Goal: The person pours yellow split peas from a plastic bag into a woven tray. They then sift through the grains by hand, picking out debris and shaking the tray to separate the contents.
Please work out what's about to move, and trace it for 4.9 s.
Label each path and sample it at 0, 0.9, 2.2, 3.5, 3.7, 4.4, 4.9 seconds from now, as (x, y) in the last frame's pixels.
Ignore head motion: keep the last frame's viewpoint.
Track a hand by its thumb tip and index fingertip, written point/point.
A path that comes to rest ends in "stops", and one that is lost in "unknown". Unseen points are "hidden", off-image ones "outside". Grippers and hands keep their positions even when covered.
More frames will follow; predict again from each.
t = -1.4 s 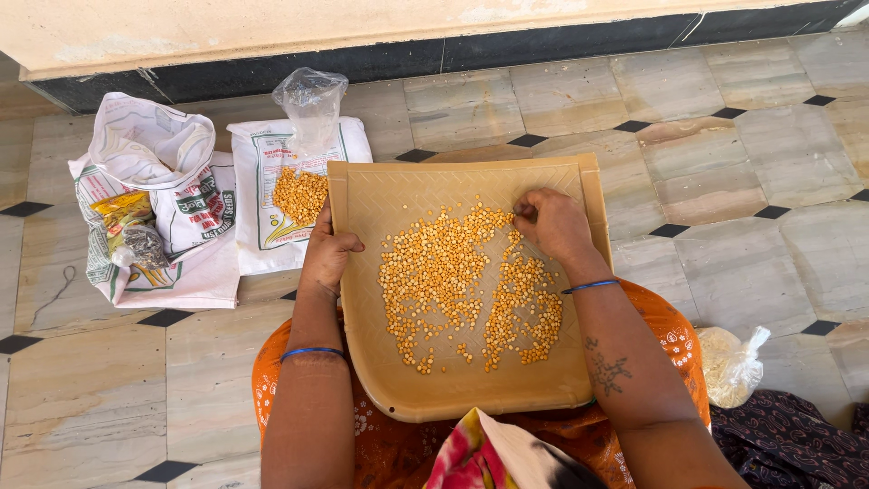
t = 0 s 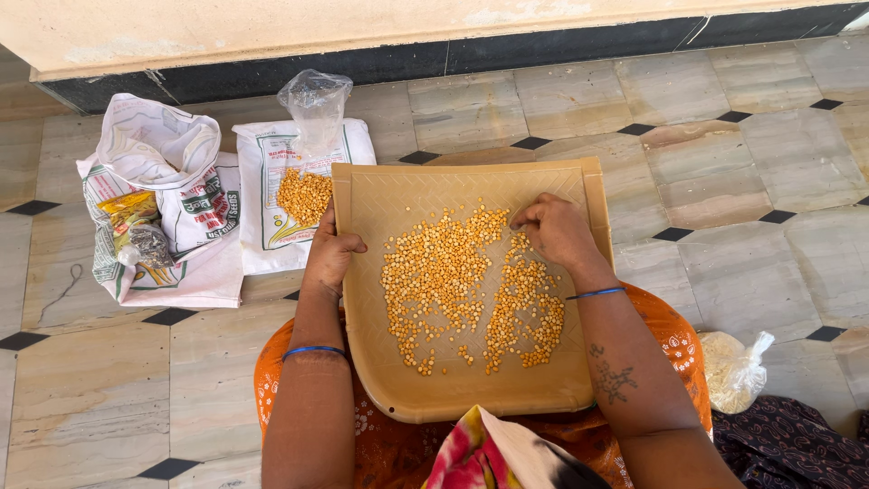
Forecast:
right hand: (527, 229)/(516, 224) (526, 228)/(513, 229) (536, 225)/(517, 219) (542, 207)/(540, 189) (576, 190)/(600, 165) (532, 189)/(517, 143) (520, 180)/(511, 112)

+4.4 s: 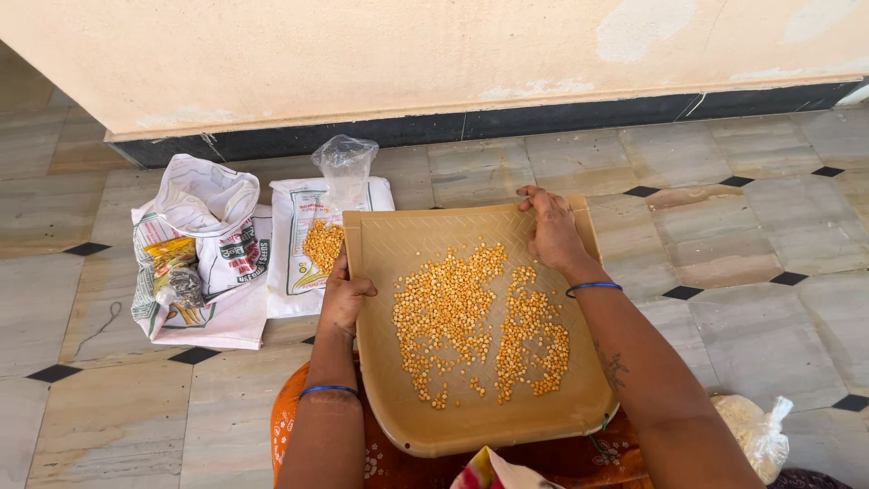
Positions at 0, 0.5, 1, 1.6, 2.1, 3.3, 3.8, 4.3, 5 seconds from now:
tan woven winnowing tray: (479, 323) (477, 322) (480, 320) (476, 315) (484, 311) (512, 222) (496, 244) (490, 239) (502, 186)
batch of yellow split peas: (474, 322) (472, 318) (472, 320) (468, 317) (475, 313) (491, 246) (490, 274) (478, 273) (505, 214)
left hand: (370, 290)/(357, 238) (370, 287)/(356, 237) (369, 284)/(358, 238) (611, 372)/(627, 319) (742, 347)/(774, 286) (388, 213)/(384, 195) (392, 220)/(394, 217) (393, 223)/(391, 219) (381, 212)/(387, 206)
right hand: (538, 234)/(523, 193) (527, 226)/(517, 165) (568, 261)/(571, 251) (566, 240)/(560, 245) (573, 234)/(567, 237) (636, 202)/(611, 201) (603, 207)/(580, 223) (592, 212)/(568, 227) (633, 198)/(599, 199)

